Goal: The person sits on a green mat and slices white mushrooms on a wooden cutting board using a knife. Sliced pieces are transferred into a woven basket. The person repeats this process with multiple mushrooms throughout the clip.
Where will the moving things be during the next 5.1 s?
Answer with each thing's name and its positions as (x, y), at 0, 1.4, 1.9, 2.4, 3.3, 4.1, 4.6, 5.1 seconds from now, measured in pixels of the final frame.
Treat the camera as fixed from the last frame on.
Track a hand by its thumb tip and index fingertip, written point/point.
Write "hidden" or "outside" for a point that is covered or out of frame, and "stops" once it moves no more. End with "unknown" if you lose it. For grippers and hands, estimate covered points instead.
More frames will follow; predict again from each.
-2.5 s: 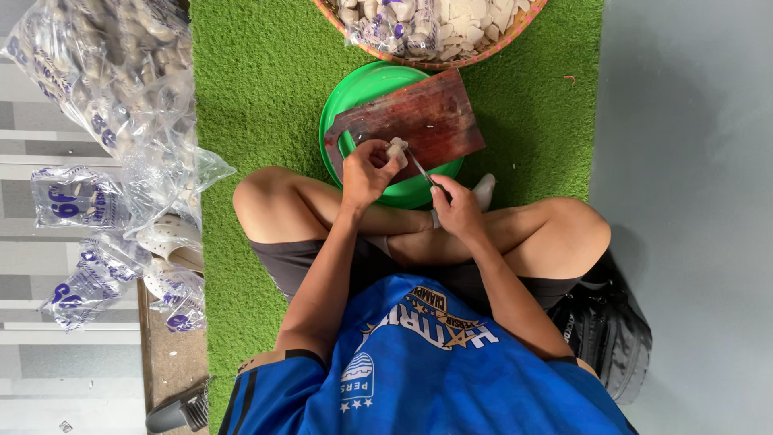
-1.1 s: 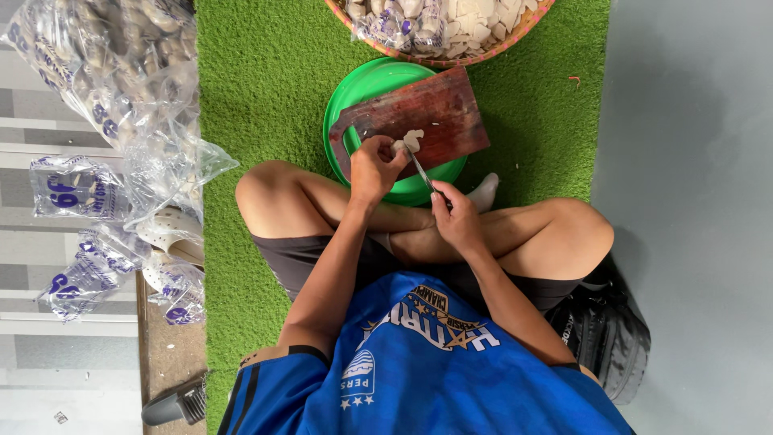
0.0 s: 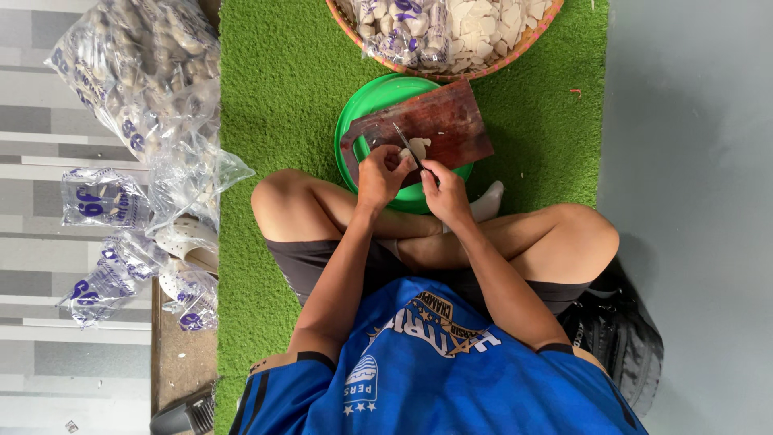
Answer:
small knife with black handle: (413, 153) (416, 163) (434, 170) (436, 181) (432, 189) (429, 184) (423, 171) (421, 172)
white mushroom: (403, 156) (412, 163) (415, 168) (410, 160) stops
left hand: (409, 158)/(398, 150) (414, 165)/(404, 157) (427, 178)/(414, 150) (399, 166)/(402, 147) (407, 161)/(398, 150) stops
right hand: (422, 171)/(421, 162) (425, 180)/(425, 170) (441, 185)/(440, 174) (441, 198)/(440, 182) (440, 203)/(437, 189) (438, 200)/(435, 186) (434, 193)/(431, 179) (433, 191)/(430, 178)

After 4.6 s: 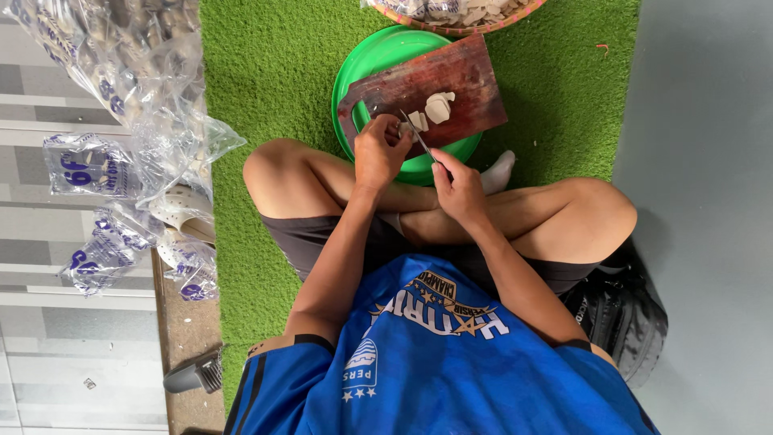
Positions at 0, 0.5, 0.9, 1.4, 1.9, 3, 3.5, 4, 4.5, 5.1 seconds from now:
small knife with black handle: (424, 144) (422, 144) (412, 123) (408, 120) (409, 130) (410, 130) (427, 152) (415, 134) (433, 157) (425, 145)
right hand: (435, 167)/(432, 152) (434, 165)/(432, 150) (425, 146)/(423, 132) (420, 143)/(419, 128) (422, 149)/(420, 135) (422, 145)/(421, 132) (437, 169)/(435, 154) (424, 149)/(423, 136) (440, 169)/(437, 155) (436, 158)/(431, 145)

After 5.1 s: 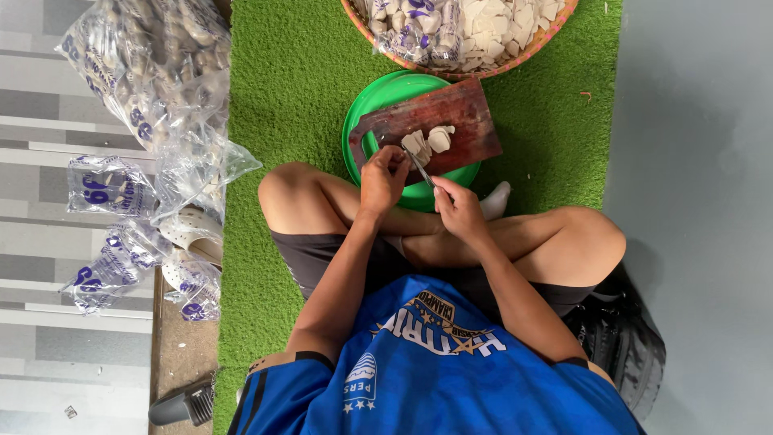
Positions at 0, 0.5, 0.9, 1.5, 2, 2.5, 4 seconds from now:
small knife with black handle: (426, 178) (413, 164) (424, 177) (416, 164) (422, 170) stops
right hand: (437, 190)/(432, 178) (424, 180)/(422, 170) (431, 189)/(429, 177) stops

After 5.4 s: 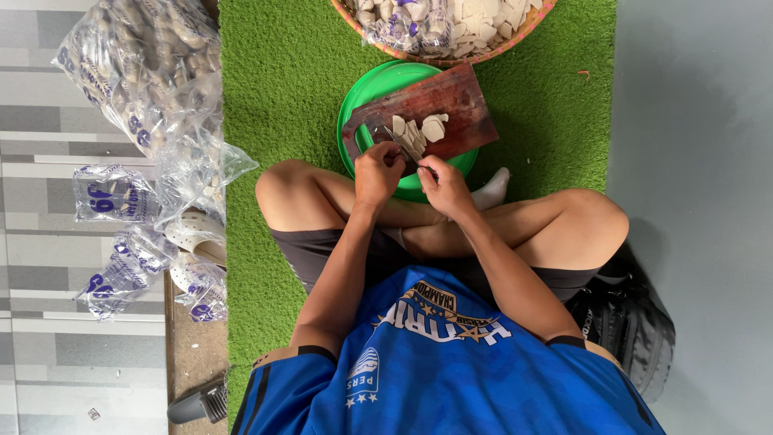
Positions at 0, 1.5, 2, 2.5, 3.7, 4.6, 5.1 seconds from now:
small knife with black handle: (409, 153) (410, 159) (407, 156) (406, 159) (470, 105) (470, 111) (458, 117)
bunch of white mushroom slices: (418, 132) (418, 132) (418, 132) (418, 132) (421, 138) outside hidden
left hand: (400, 156)/(398, 147) (400, 157)/(397, 151) (398, 157)/(394, 151) (395, 153)/(393, 148) (407, 150)/(417, 132) outside (354, 34)/(357, 36)
right hand: (418, 170)/(419, 167) (419, 173)/(419, 167) (415, 171)/(417, 167) (416, 171)/(415, 161) (480, 126)/(468, 121) (475, 127)/(466, 129) (463, 135)/(458, 139)

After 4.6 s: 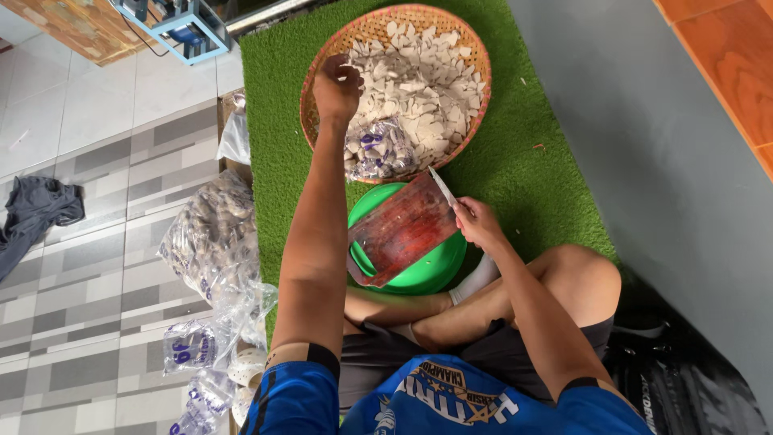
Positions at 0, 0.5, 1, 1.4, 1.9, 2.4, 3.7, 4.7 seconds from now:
small knife with black handle: (447, 193) (435, 202) (431, 198) (430, 197) (434, 200) (435, 203) (409, 254) (409, 262)
white mushroom: hidden hidden hidden hidden (369, 171) (364, 172) (371, 236) (383, 242)
left hand: (357, 70)/(345, 60) (351, 161)/(356, 161) (370, 167)/(353, 166) (371, 165)/(357, 163) (369, 174)/(373, 165) (375, 177)/(371, 164) (377, 247)/(361, 228) (387, 245)/(376, 241)
right hand: (455, 205)/(450, 208) (442, 215)/(441, 219) (436, 211)/(435, 211) (437, 212)/(435, 210) (438, 213)/(438, 211) (440, 214)/(441, 211) (414, 271)/(411, 256) (415, 277)/(414, 263)

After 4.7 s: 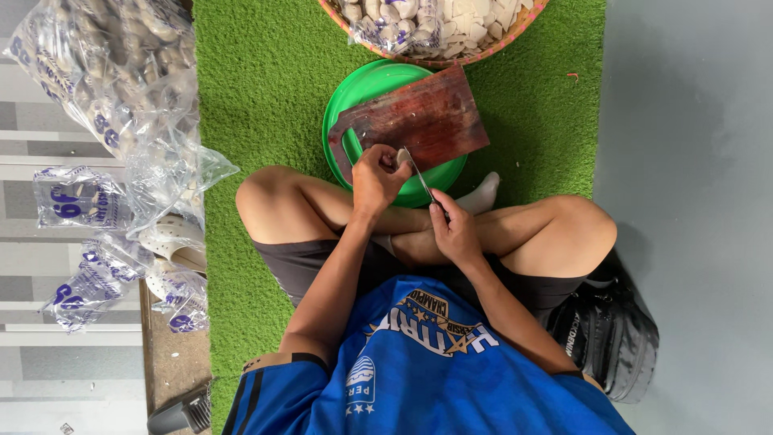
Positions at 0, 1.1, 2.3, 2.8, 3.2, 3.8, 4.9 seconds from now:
small knife with black handle: (426, 187) (430, 188) (414, 163) (423, 171) (426, 176) (433, 181) (433, 184)
right hand: (432, 205)/(431, 190) (436, 204)/(432, 190) (422, 183)/(420, 171) (432, 186)/(427, 175) (435, 195)/(433, 179) (440, 201)/(438, 186) (440, 200)/(438, 186)

